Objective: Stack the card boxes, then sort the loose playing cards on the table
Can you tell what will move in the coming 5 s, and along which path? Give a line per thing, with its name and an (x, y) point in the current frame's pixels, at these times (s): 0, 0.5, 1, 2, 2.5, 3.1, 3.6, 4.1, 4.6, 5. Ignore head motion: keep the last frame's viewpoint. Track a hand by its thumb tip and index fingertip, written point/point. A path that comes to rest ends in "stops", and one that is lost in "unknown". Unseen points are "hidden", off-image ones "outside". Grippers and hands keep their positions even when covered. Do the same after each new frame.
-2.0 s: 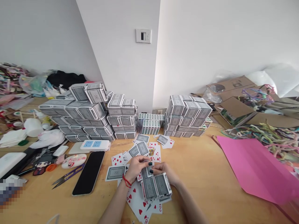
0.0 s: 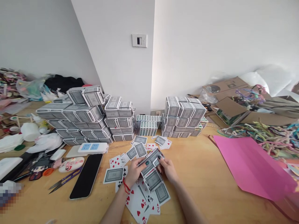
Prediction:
L-shaped box of folded playing cards: (152, 169) (152, 167) (153, 171) (152, 179) (153, 182) (151, 185) (151, 191) (153, 194) (153, 194) (153, 192)
left hand: (148, 164)/(150, 159) (147, 163)/(148, 154) (144, 158)/(147, 158) (148, 163)/(145, 168) (147, 163)/(145, 169) (148, 165)/(144, 170) (149, 167)/(146, 171) (152, 167)/(144, 172) (152, 167)/(146, 172) (152, 165)/(146, 171)
right hand: (160, 157)/(161, 172) (158, 161)/(157, 158) (159, 162)/(156, 162) (155, 168)/(153, 167) (155, 170)/(153, 169) (155, 161)/(154, 168) (151, 168)/(152, 172) (154, 171)/(154, 174) (156, 172)/(158, 174) (153, 168)/(155, 172)

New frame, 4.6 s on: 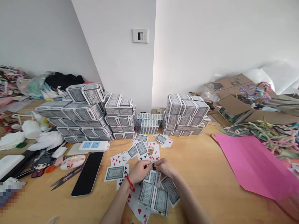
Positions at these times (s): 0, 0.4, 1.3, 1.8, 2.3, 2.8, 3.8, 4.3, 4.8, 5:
L-shaped box of folded playing cards: (154, 192) (154, 190) (153, 181) (154, 180) (153, 185) (151, 187) (155, 163) (155, 167) (153, 168) (150, 151)
left hand: (153, 166)/(147, 171) (153, 163)/(147, 170) (149, 158)/(146, 165) (151, 161)/(152, 161) (153, 164)/(153, 163) (150, 163)/(151, 159) (144, 156)/(149, 155) (149, 163)/(147, 166) (147, 163)/(141, 167) (143, 155)/(140, 162)
right hand: (157, 170)/(159, 172) (154, 167)/(156, 171) (156, 160)/(154, 165) (157, 165)/(154, 163) (150, 167)/(155, 166) (152, 165)/(155, 170) (158, 160)/(157, 154) (157, 162)/(155, 156) (159, 159)/(156, 158) (168, 152)/(160, 154)

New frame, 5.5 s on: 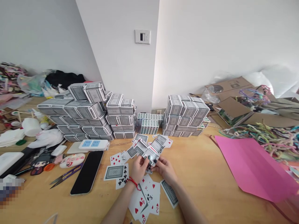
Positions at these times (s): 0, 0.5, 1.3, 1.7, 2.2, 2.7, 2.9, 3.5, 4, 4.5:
left hand: (149, 159)/(147, 164) (151, 163)/(148, 169) (149, 162)/(146, 170) (149, 162)/(148, 170) (158, 169)/(154, 178) (156, 167)/(153, 177) (157, 165)/(153, 175) (156, 165)/(153, 172) (149, 164)/(149, 167) (152, 161)/(151, 164)
right hand: (156, 161)/(154, 161) (156, 162)/(154, 161) (156, 161)/(156, 163) (154, 161)/(156, 169) (155, 161)/(157, 172) (156, 160)/(159, 174) (157, 159)/(159, 172) (157, 159)/(159, 171) (161, 161)/(158, 165) (158, 159)/(159, 168)

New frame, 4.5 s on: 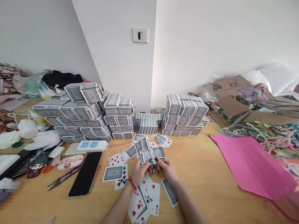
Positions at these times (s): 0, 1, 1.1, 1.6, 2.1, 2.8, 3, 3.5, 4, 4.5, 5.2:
L-shaped box of folded playing cards: (150, 153) (147, 150) (147, 151) (152, 150) (156, 147) (155, 148) (155, 147) (154, 148) (155, 147) (154, 149) (152, 150)
left hand: (151, 161)/(150, 164) (149, 161)/(149, 155) (149, 160)/(149, 156) (147, 159)/(152, 157) (152, 161)/(155, 161) (150, 161)/(152, 164) (150, 161)/(152, 164) (149, 160)/(152, 164) (150, 162)/(154, 165) (150, 161)/(150, 168) (150, 161)/(146, 167)
right hand: (157, 159)/(159, 168) (161, 157)/(160, 162) (160, 158)/(160, 163) (154, 162)/(157, 171) (156, 160)/(156, 167) (156, 160)/(156, 170) (157, 160)/(155, 170) (157, 160)/(154, 168) (159, 157)/(159, 165) (158, 159)/(157, 166) (154, 163)/(153, 168)

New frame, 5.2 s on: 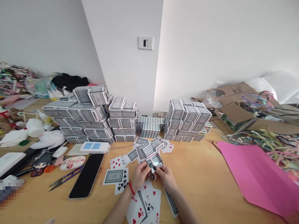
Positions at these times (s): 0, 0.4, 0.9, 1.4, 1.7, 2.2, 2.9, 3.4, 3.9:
left hand: (151, 165)/(148, 172) (150, 166)/(146, 174) (148, 166)/(146, 177) (148, 166)/(146, 174) (147, 165)/(146, 174) (152, 167)/(151, 169) (150, 166)/(150, 166) (152, 165)/(149, 165) (151, 165)/(150, 162)
right hand: (155, 167)/(154, 173) (155, 168)/(155, 174) (155, 170)/(154, 174) (155, 170)/(154, 173) (155, 169)/(154, 173) (158, 166)/(154, 175) (156, 166)/(153, 178) (149, 171)/(148, 183) (149, 173)/(149, 183)

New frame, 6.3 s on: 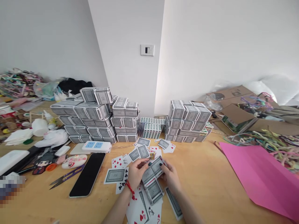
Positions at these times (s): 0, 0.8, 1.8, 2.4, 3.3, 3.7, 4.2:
L-shaped box of folded playing cards: (152, 178) (151, 173) (156, 161) (157, 174) (158, 176) (158, 174) (160, 177)
left hand: (149, 164)/(150, 161) (145, 164)/(146, 156) (145, 162)/(144, 153) (149, 164)/(150, 160) (150, 164)/(150, 162) (149, 163)/(149, 157) (151, 169)/(152, 160)
right hand: (161, 165)/(158, 161) (162, 165)/(160, 163) (170, 162)/(168, 155) (162, 166)/(159, 163) (162, 165)/(160, 165) (164, 164)/(162, 156) (165, 162)/(161, 164)

